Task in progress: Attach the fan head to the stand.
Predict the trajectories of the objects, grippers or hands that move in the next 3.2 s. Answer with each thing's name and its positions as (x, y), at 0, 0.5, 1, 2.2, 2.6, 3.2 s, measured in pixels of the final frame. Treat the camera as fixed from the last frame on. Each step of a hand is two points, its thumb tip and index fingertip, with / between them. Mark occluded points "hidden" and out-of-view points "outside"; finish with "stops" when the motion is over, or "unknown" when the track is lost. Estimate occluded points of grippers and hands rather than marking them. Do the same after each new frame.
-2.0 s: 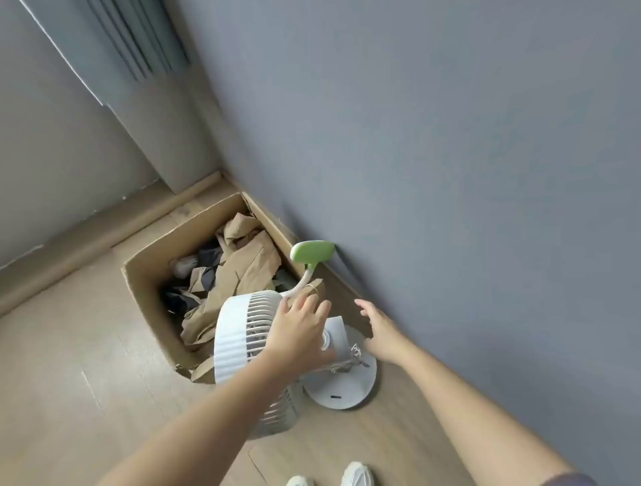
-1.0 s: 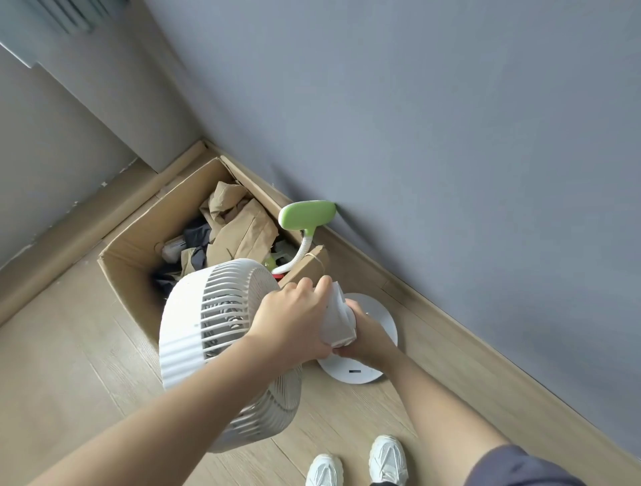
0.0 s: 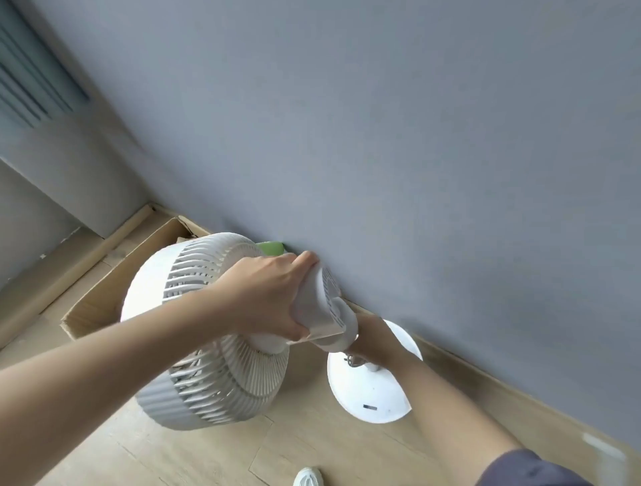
white pedestal fan: (275, 326) (464, 377) outside outside outside outside
gray-white power cord with plug: (354, 360) (578, 465) outside outside outside outside
left hand: (313, 330)/(317, 261) (590, 423)/(587, 302) outside unknown
right hand: (341, 341)/(343, 338) (515, 410)/(522, 409) outside outside outside outside

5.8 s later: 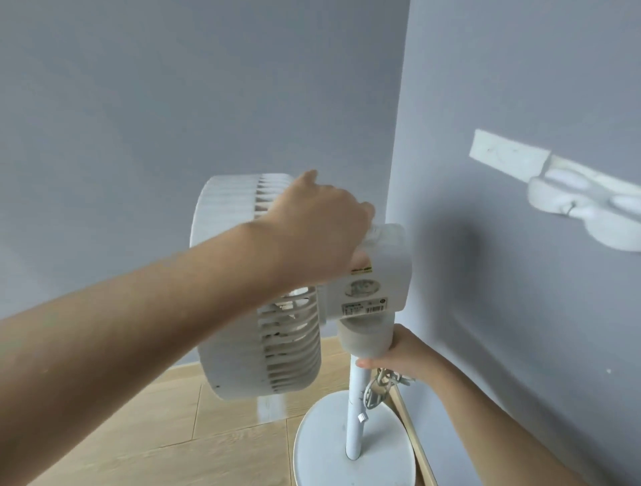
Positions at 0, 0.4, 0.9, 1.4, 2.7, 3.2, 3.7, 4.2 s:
white pedestal fan: (330, 291) (330, 289) (313, 300) (315, 298) (315, 296) (341, 305) (335, 301) (327, 313)
gray-white power cord with plug: (384, 386) (389, 445) (356, 481) (365, 465) (379, 479) (380, 450) outside outside
left hand: (370, 245)/(359, 217) (255, 231)/(187, 163) (208, 266)/(162, 204) (229, 249)/(198, 184) (199, 230)/(186, 186) (229, 304)/(202, 213) (205, 297)/(184, 210) (199, 310)/(179, 223)
right hand: (359, 365)/(359, 350) (366, 380)/(392, 287) (358, 295)/(342, 241) (341, 319)/(329, 226) (340, 334)/(365, 265) (373, 309)/(359, 250) (367, 315)/(350, 247) (357, 331)/(341, 257)

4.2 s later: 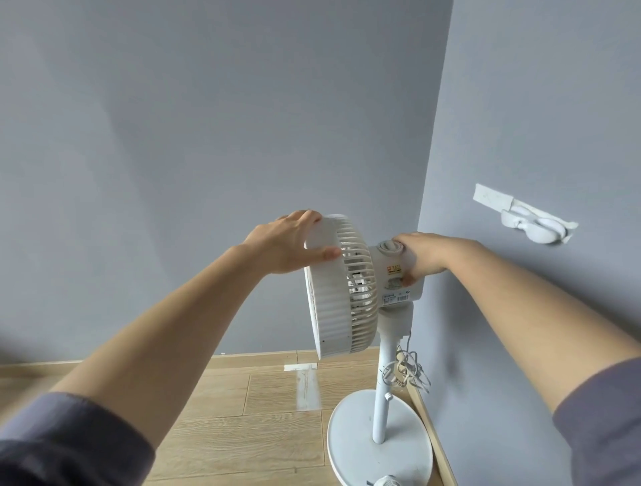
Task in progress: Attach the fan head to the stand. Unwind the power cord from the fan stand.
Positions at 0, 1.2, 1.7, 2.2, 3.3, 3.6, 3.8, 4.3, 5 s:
gray-white power cord with plug: (406, 372) (420, 370) (406, 362) (409, 389) (412, 383) (408, 379) (409, 378) (405, 373) (408, 371)
left hand: (340, 247)/(320, 218) (401, 367)/(400, 370) (380, 374)/(383, 375) (398, 387)/(390, 389) (396, 359)/(398, 375) (394, 362)/(397, 371) (399, 369)/(402, 376) (386, 379)/(395, 374) (399, 378)/(397, 379)
right hand: (400, 288)/(390, 251) (442, 388)/(452, 353) (410, 369)/(416, 346) (416, 389)/(420, 376) (420, 376)/(420, 380) (421, 383)/(423, 382) (423, 382)/(436, 391) (423, 389)/(433, 387) (407, 391)/(411, 381)

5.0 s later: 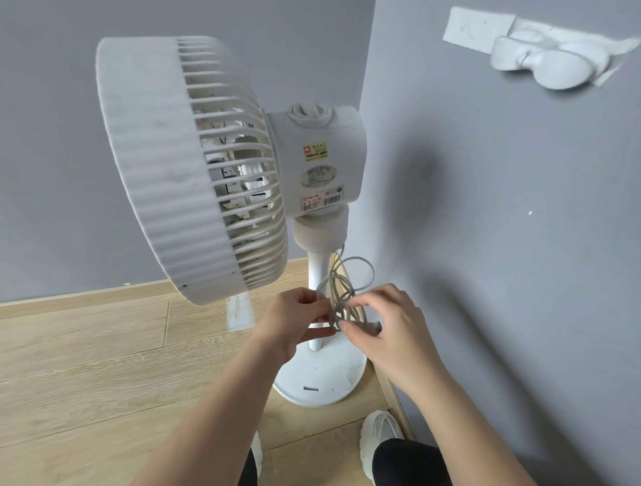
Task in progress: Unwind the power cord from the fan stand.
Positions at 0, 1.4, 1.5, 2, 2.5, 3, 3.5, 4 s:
left hand: (331, 303)/(328, 306) (347, 316)/(349, 319) (346, 314)/(348, 320) (321, 292)/(331, 300) (321, 291)/(329, 298) (338, 310)/(338, 307) (334, 301)/(331, 299) (339, 315)/(331, 311)
right hand: (340, 322)/(345, 308) (362, 317)/(363, 323) (362, 316)/(362, 321) (367, 308)/(368, 313) (360, 302)/(357, 299) (359, 300)/(366, 287) (356, 300)/(358, 284) (349, 295)/(348, 295)

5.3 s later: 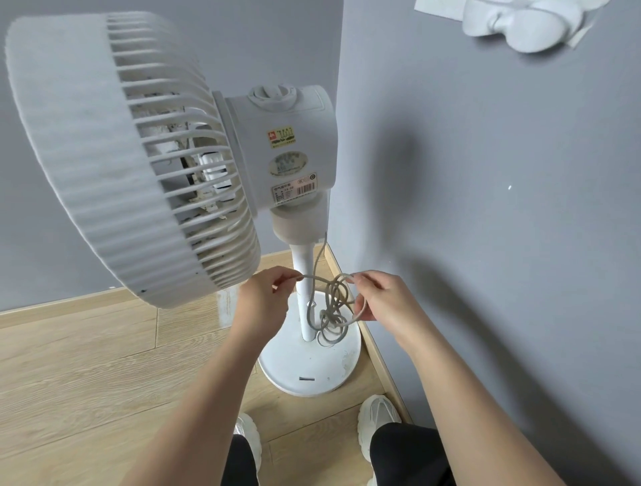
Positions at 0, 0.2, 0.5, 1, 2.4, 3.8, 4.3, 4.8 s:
gray-white power cord with plug: (332, 309) (328, 317) (319, 330) (325, 329) (335, 333) (334, 321) (344, 319) (335, 308)
left hand: (288, 278)/(301, 277) (311, 288)/(314, 282) (293, 302)/(310, 283) (308, 298)/(306, 296) (314, 289)/(313, 317) (296, 285)/(296, 273) (343, 325)/(336, 297) (321, 298)/(319, 301)
right hand: (354, 277)/(345, 283) (349, 289)/(339, 272) (351, 321)/(327, 315) (337, 304)/(336, 319) (339, 304)/(337, 319) (370, 273)/(360, 276) (359, 277)/(359, 272) (349, 280)/(345, 277)

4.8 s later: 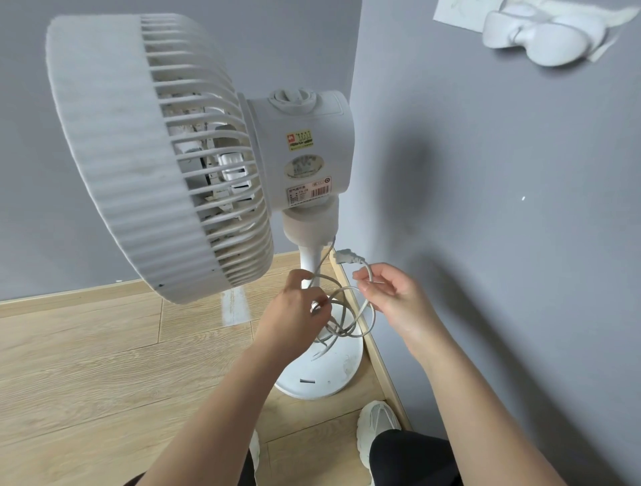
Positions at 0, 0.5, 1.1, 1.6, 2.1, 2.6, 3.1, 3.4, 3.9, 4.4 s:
gray-white power cord with plug: (343, 311) (332, 302) (333, 305) (339, 303) (341, 299) (330, 307) (332, 304) (329, 304) (334, 305) (334, 310)
left hand: (329, 300)/(326, 303) (318, 287)/(322, 302) (319, 287)/(328, 300) (324, 287)/(333, 298) (321, 284)/(333, 293) (304, 294)/(313, 290) (299, 297)/(306, 289) (293, 305)/(301, 293) (298, 308)/(314, 298) (306, 309)/(310, 302)
right hand: (358, 283)/(354, 281) (353, 283)/(351, 250) (351, 295)/(347, 285) (365, 315)/(357, 305) (373, 276)/(365, 290) (355, 292)/(343, 302) (374, 271)/(365, 276) (390, 259)/(392, 263) (374, 312)/(378, 296) (362, 307)/(349, 304)

